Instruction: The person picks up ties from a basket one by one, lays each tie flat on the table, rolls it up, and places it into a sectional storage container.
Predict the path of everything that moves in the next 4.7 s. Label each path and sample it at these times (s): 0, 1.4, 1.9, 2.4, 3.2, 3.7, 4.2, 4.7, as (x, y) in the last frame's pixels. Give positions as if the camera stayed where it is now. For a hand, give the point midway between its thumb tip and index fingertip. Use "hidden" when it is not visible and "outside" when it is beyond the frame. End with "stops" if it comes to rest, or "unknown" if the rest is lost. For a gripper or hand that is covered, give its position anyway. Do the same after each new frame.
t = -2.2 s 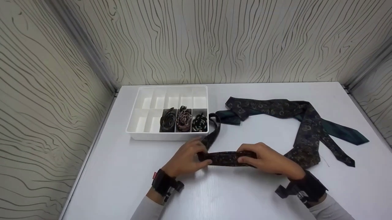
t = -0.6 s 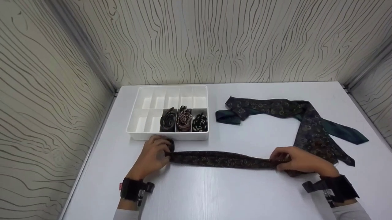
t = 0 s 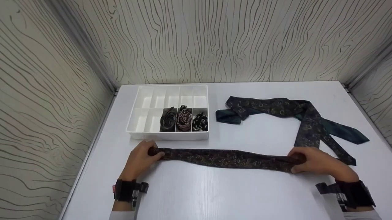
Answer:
dark brown floral tie: (230, 159) (239, 155) (235, 154) (234, 154) (234, 155) (230, 154) stops
left hand: (165, 159) (146, 153) (153, 151) (158, 152) (166, 154) (166, 153) (168, 152) (172, 151)
right hand: (294, 169) (296, 146) (248, 151) (245, 158) (245, 158) (238, 163) (241, 159) (239, 159)

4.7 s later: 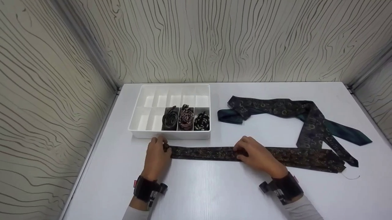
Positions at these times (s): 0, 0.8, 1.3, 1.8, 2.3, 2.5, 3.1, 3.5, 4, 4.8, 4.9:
dark brown floral tie: (230, 153) (262, 155) (259, 155) (259, 155) (258, 155) (259, 155) (258, 155) (258, 155) stops
left hand: (174, 150) (182, 151) (191, 154) (192, 155) (193, 158) (192, 159) (191, 159) (192, 161) (195, 162) (201, 165) (201, 165)
right hand: (240, 159) (227, 163) (215, 164) (211, 162) (199, 162) (198, 163) (191, 159) (192, 162) (197, 161) (203, 164) (203, 164)

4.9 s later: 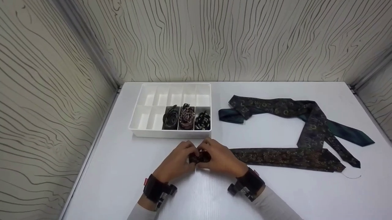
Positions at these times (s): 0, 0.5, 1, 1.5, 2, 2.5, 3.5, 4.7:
left hand: (202, 165) (204, 166) (207, 166) (207, 166) (208, 167) (208, 167) (211, 166) (215, 167)
right hand: (203, 164) (206, 164) (207, 165) (209, 165) (209, 166) (212, 165) (212, 164) (216, 165)

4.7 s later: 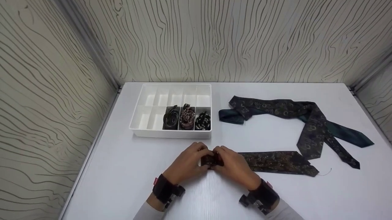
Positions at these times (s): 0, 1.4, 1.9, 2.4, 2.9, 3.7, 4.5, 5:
dark brown floral tie: (257, 162) (255, 163) (255, 163) (255, 164) (254, 163) (216, 165) (217, 165) (220, 165)
left hand: (215, 168) (217, 167) (217, 168) (218, 169) (219, 168) (220, 170) (219, 170) (223, 170)
right hand: (216, 166) (219, 164) (218, 166) (219, 168) (219, 168) (220, 170) (221, 168) (226, 168)

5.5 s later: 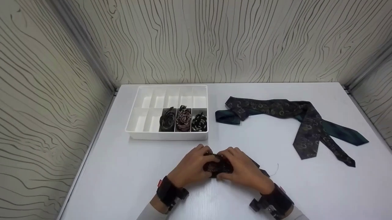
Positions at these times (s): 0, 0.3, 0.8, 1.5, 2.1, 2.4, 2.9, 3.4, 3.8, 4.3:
left hand: (220, 172) (220, 171) (215, 170) (219, 170) (222, 172) (223, 173) (225, 174) (225, 172) (226, 164) (223, 162)
right hand: (223, 170) (226, 170) (242, 167) (225, 168) (224, 171) (225, 171) (227, 171) (227, 169) (229, 170) (231, 167)

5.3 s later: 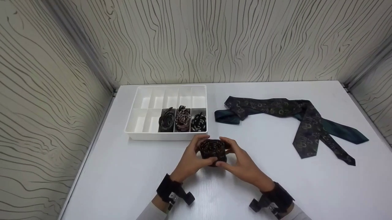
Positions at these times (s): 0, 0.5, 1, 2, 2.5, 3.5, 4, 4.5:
dark brown floral tie: (213, 151) (210, 147) (196, 122) (197, 91) (198, 93) (198, 94) (199, 95) (200, 97)
left hand: (217, 152) (215, 149) (202, 126) (200, 96) (200, 97) (203, 101) (205, 102) (205, 106)
right hand: (223, 154) (220, 150) (217, 131) (211, 129) stops

